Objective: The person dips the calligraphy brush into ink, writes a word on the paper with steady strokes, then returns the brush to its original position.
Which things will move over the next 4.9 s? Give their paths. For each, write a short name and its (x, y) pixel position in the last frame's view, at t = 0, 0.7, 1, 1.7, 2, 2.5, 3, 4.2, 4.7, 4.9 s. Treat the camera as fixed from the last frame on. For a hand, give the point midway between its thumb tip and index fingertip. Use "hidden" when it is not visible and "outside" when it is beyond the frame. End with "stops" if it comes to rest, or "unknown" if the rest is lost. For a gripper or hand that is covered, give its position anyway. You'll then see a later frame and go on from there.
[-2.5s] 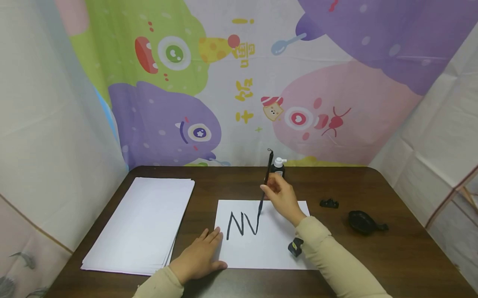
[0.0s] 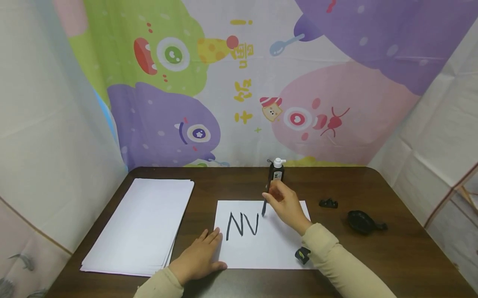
black calligraphy brush: (267, 189) (267, 194) (267, 197) (268, 202) (268, 204) (268, 204) (277, 192) (280, 182) (279, 184) (278, 185)
right hand: (262, 191) (261, 195) (260, 198) (262, 205) (261, 206) (262, 206) (270, 194) (273, 183) stops

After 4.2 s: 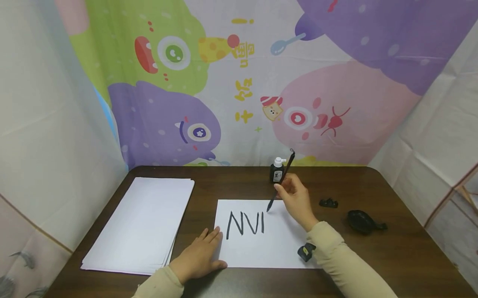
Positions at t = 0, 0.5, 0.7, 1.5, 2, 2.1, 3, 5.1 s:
black calligraphy brush: (281, 181) (279, 184) (278, 184) (278, 186) (277, 189) (277, 190) (278, 197) (282, 181)
right hand: (273, 182) (271, 183) (271, 184) (270, 187) (271, 190) (270, 191) (270, 198) (275, 182)

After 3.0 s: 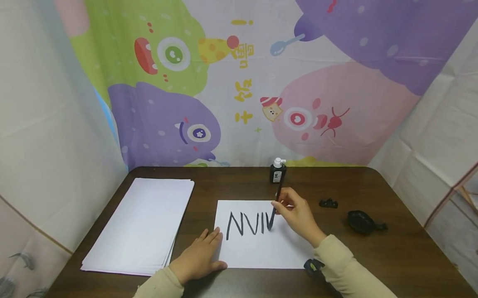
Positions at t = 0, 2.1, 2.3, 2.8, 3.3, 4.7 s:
black calligraphy brush: (278, 198) (281, 182) (280, 182) (280, 184) (281, 184) (278, 196)
right hand: (270, 198) (274, 182) (273, 183) (273, 184) (275, 184) (272, 195)

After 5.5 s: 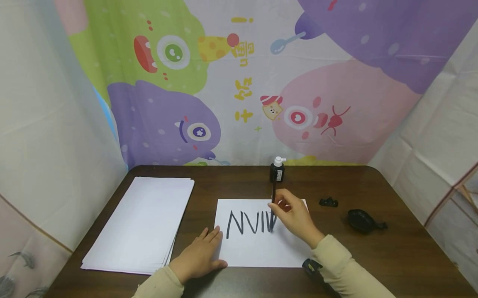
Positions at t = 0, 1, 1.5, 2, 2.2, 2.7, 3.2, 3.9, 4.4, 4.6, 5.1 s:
black calligraphy brush: (273, 202) (293, 184) (296, 181) (295, 181) (295, 181) (294, 184) (293, 186) (292, 189) (290, 192) (290, 193) (289, 197)
right hand: (267, 200) (284, 185) (287, 181) (286, 182) (287, 182) (286, 184) (285, 186) (284, 190) (283, 193) stops

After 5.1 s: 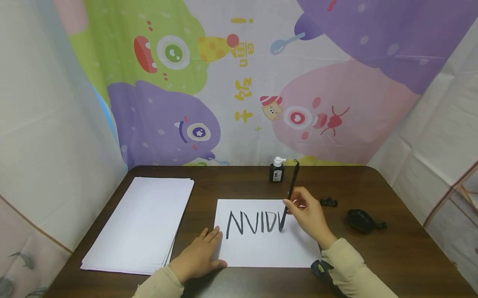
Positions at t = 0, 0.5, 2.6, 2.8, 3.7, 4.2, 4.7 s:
black calligraphy brush: (289, 197) (296, 190) (287, 191) (286, 193) (286, 198) (286, 201) (290, 196)

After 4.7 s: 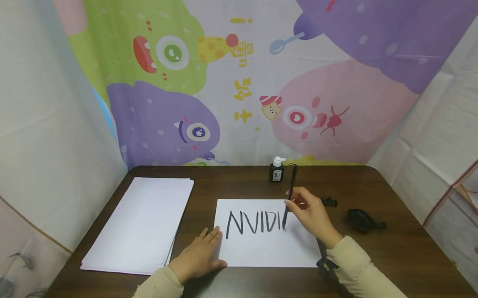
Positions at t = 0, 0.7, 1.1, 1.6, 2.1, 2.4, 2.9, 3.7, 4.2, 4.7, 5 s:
black calligraphy brush: (290, 196) (301, 184) (302, 184) (303, 186) (304, 189) (307, 191) (309, 195) (314, 189) (302, 187) stops
right hand: (282, 196) (292, 185) (293, 185) (294, 187) (295, 190) (297, 193) (299, 197) (304, 191) (294, 188) stops

